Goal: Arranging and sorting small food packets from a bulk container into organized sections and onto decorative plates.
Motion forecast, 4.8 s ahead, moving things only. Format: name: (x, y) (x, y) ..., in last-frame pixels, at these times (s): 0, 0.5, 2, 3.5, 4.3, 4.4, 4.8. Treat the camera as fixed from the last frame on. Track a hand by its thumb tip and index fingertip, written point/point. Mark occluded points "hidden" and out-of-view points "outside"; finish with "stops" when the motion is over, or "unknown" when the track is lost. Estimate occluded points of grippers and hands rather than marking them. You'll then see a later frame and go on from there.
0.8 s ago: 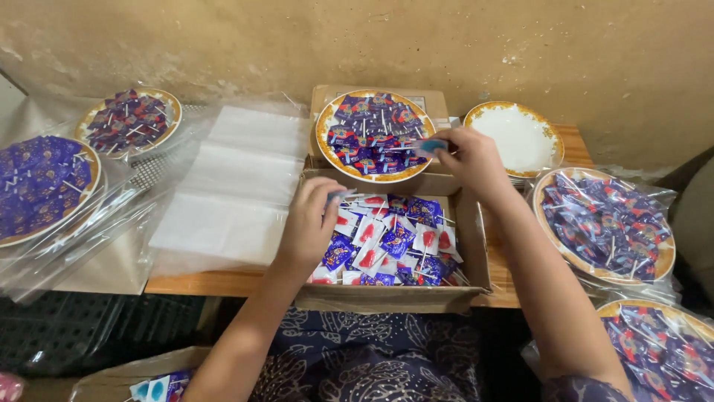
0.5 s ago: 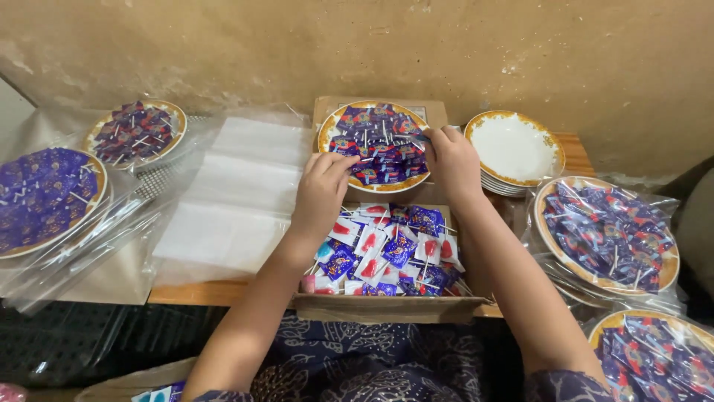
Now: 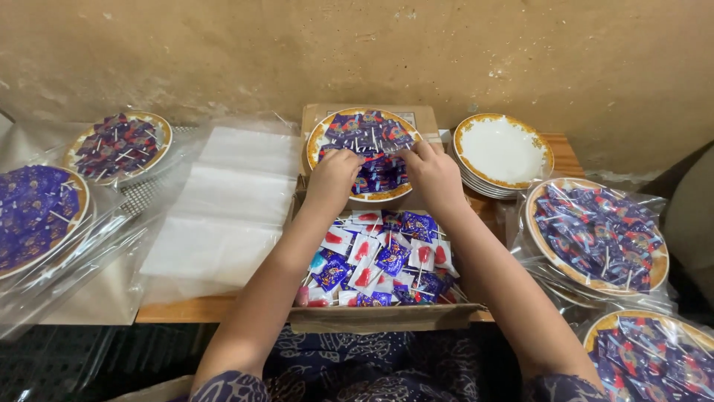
left hand: (359, 166)/(362, 165) (351, 192)/(360, 181) (342, 257)/(345, 248) (342, 261)/(347, 252) (344, 263)/(346, 253) (345, 264)/(348, 257) (333, 254)/(338, 246)
right hand: (409, 160)/(404, 156) (393, 168)/(390, 165) (412, 170)/(403, 158) (379, 153)/(382, 137) (424, 199)/(422, 197) (418, 221)/(417, 222) (402, 243)/(391, 228)

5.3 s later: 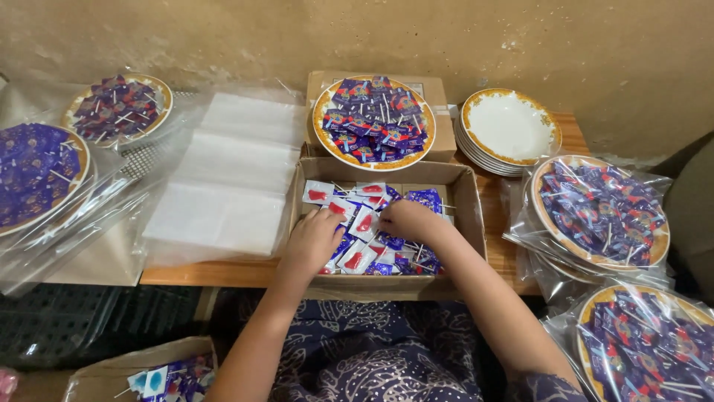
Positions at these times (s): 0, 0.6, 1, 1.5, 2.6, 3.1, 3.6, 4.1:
purple lollipop packet: hidden (426, 222) (443, 151) (401, 103) hidden hidden hidden hidden
purple lollipop packet: hidden hidden hidden hidden hidden hidden (430, 241) (422, 218)
left hand: (341, 230)/(344, 221) (344, 232)/(348, 223) (345, 233)/(348, 225) (346, 234)/(348, 226) (348, 240)/(350, 232) (387, 245)/(394, 240) (397, 249)/(403, 235) (363, 206)/(363, 200)
right hand: (381, 228)/(381, 228) (437, 211)/(437, 210) (447, 153)/(443, 151) (400, 126)/(400, 127) (442, 271)/(448, 257) (435, 254)/(447, 252) (433, 252)/(442, 252) (443, 217)/(441, 222)

